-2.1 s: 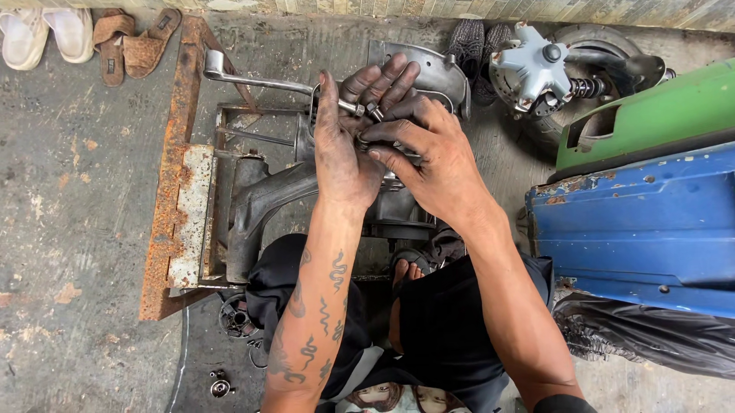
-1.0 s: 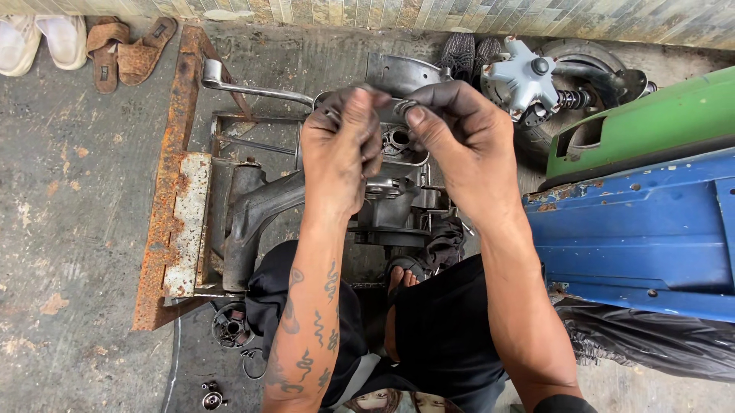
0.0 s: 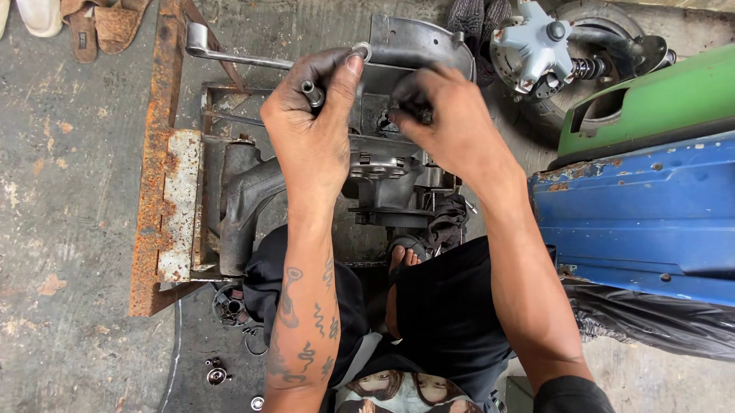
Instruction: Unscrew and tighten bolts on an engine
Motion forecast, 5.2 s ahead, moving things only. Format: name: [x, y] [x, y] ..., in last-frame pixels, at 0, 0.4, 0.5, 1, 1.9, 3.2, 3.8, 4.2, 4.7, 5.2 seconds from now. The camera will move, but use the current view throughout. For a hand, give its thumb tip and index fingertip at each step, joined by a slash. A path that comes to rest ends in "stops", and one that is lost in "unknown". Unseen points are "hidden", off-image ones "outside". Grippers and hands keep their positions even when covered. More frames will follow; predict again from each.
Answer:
long steel sleeve bolt: [312, 93] [309, 95] [310, 95] [286, 83] [320, 84] [298, 69] [309, 70] [346, 94] [308, 96] [277, 97]
flat silver washer: [362, 52] [358, 52] [358, 54] [316, 36] [315, 41] [328, 36] [347, 41] [404, 64] hidden hidden
left hand: [352, 62]/[359, 58] [348, 63]/[355, 62] [349, 63]/[354, 60] [302, 53]/[330, 46] [301, 55]/[326, 53] [316, 46]/[342, 47] [333, 53]/[356, 52] [390, 70]/[395, 74] [323, 59]/[328, 49] [293, 69]/[299, 114]
right hand: [397, 117]/[399, 100] [403, 129]/[402, 114] [403, 128]/[404, 117] [402, 85]/[399, 76] [355, 124]/[352, 117] [393, 109]/[398, 111] [427, 76]/[418, 65] [413, 81]/[418, 44] [426, 90]/[427, 73] [432, 106]/[434, 102]

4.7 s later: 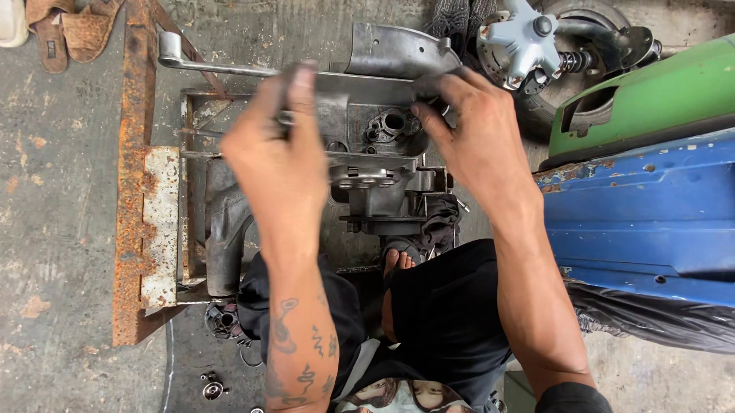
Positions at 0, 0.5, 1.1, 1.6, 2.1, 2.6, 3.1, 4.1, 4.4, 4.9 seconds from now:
long steel sleeve bolt: [291, 118] [258, 118] [276, 118] [276, 117] [281, 114] [285, 109] [275, 113] [258, 124] [250, 129] [243, 123]
left hand: [304, 81]/[310, 68] [273, 88]/[282, 134] [286, 93]/[298, 96] [284, 93]/[298, 96] [288, 94]/[297, 105] [291, 91]/[297, 105] [284, 90]/[298, 104] [182, 121]/[218, 97] [190, 117]/[251, 114] [257, 89]/[286, 124]
right hand: [416, 104]/[416, 85] [422, 114]/[424, 111] [419, 117]/[431, 107] [416, 119]/[427, 111] [438, 111]/[430, 118] [439, 111]/[431, 118] [381, 113]/[385, 116] [284, 188]/[283, 153] [290, 179]/[288, 151] [418, 116]/[426, 108]

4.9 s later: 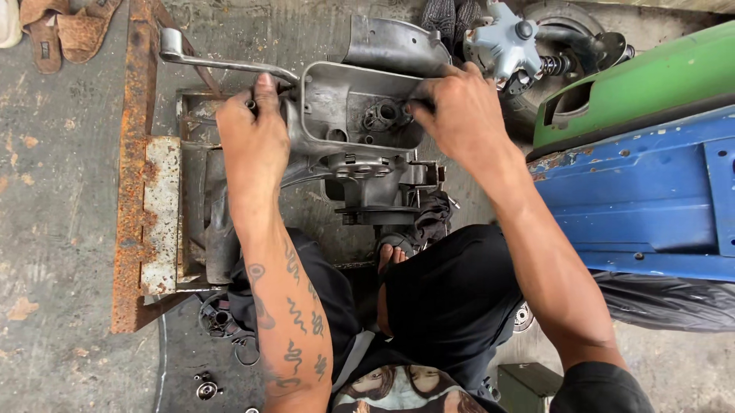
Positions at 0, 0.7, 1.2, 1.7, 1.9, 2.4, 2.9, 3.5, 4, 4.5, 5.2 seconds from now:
long steel sleeve bolt: [250, 106] [254, 105] [254, 106] [259, 106] [254, 105] [305, 102] [373, 97] [413, 107] [408, 104] stops
left hand: [264, 73]/[290, 108] [262, 74]/[282, 122] [264, 77]/[276, 127] [267, 76]/[287, 121] [262, 76]/[277, 103] [220, 75]/[257, 42] [273, 81]/[296, 25] [300, 72]/[284, 131] [300, 72]/[305, 128] [298, 61]/[299, 106] [294, 60]/[297, 113]
right hand: [413, 104]/[420, 97] [413, 105]/[430, 103] [405, 100]/[417, 106] [392, 88]/[415, 115] [394, 83]/[415, 112] [396, 82]/[387, 80] [380, 115]/[386, 82] [424, 108]/[435, 89] [420, 108]/[426, 94] [418, 106]/[430, 98] [412, 105]/[432, 97]

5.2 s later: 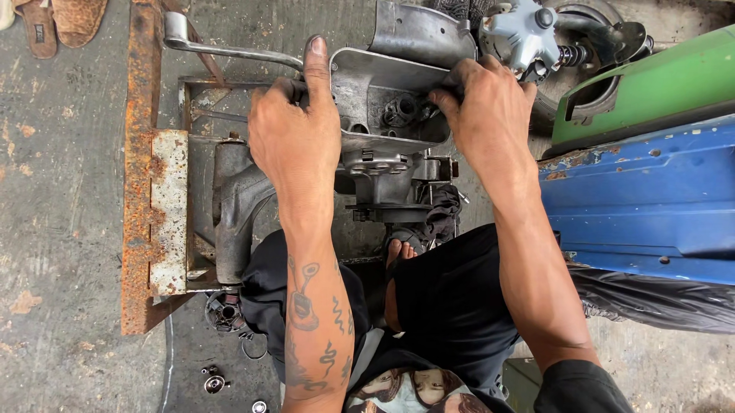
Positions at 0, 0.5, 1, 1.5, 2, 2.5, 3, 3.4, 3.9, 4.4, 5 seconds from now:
right hand: [435, 98]/[456, 90] [440, 96]/[458, 88] [442, 95]/[461, 89] [443, 95]/[454, 87] [440, 89]/[460, 86] [450, 99]/[456, 88] [457, 100]/[462, 92] [452, 90]/[466, 89] [450, 99]/[461, 89] stops

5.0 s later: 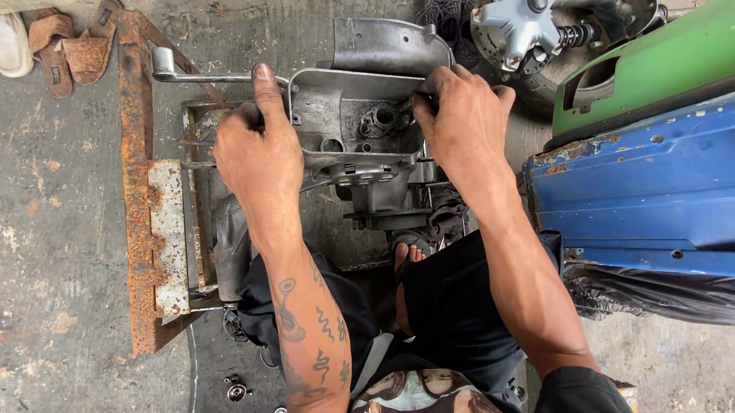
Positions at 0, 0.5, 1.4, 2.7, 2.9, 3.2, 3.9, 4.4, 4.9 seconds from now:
long steel sleeve bolt: hidden hidden hidden [396, 136] [398, 136] [401, 136] [382, 121] [374, 124] [373, 118]
left hand: [261, 73]/[284, 137] [261, 74]/[285, 135] [264, 78]/[280, 137] [394, 116]/[404, 58] [393, 117]/[405, 56] [384, 118]/[393, 50] [304, 99]/[299, 77] [301, 104]/[291, 82] [301, 102]/[291, 83]
right hand: [418, 101]/[435, 97] [423, 106]/[429, 96] [422, 106]/[437, 98] [387, 143]/[407, 136] [390, 151]/[403, 136] [402, 142]/[398, 91] [388, 130]/[384, 107] [385, 129]/[385, 113] [369, 123]/[396, 118]

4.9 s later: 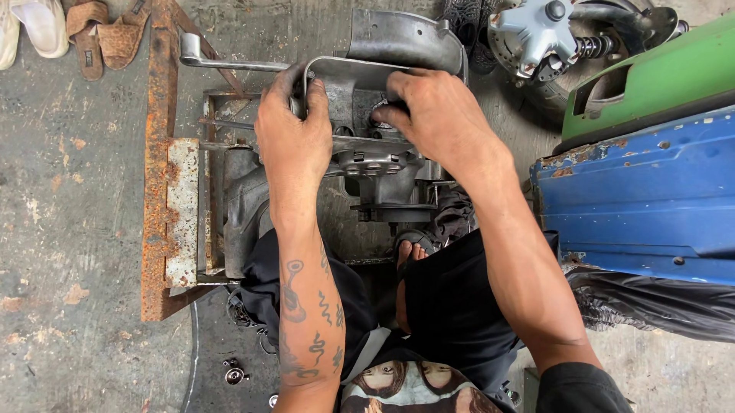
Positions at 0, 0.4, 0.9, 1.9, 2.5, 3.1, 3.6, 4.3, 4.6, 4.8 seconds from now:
left hand: [315, 83]/[307, 65] [316, 82]/[307, 67] [320, 68]/[312, 63] [319, 70]/[314, 67] [317, 68]/[311, 66] [319, 67]/[310, 66] stops
right hand: [378, 110]/[404, 107] [366, 100]/[411, 117] [378, 105]/[402, 107] [375, 106]/[409, 106] [376, 92]/[409, 110] [379, 114]/[405, 106] [374, 103]/[409, 109] [370, 103]/[410, 114] [378, 105]/[404, 108] [378, 116]/[403, 108]

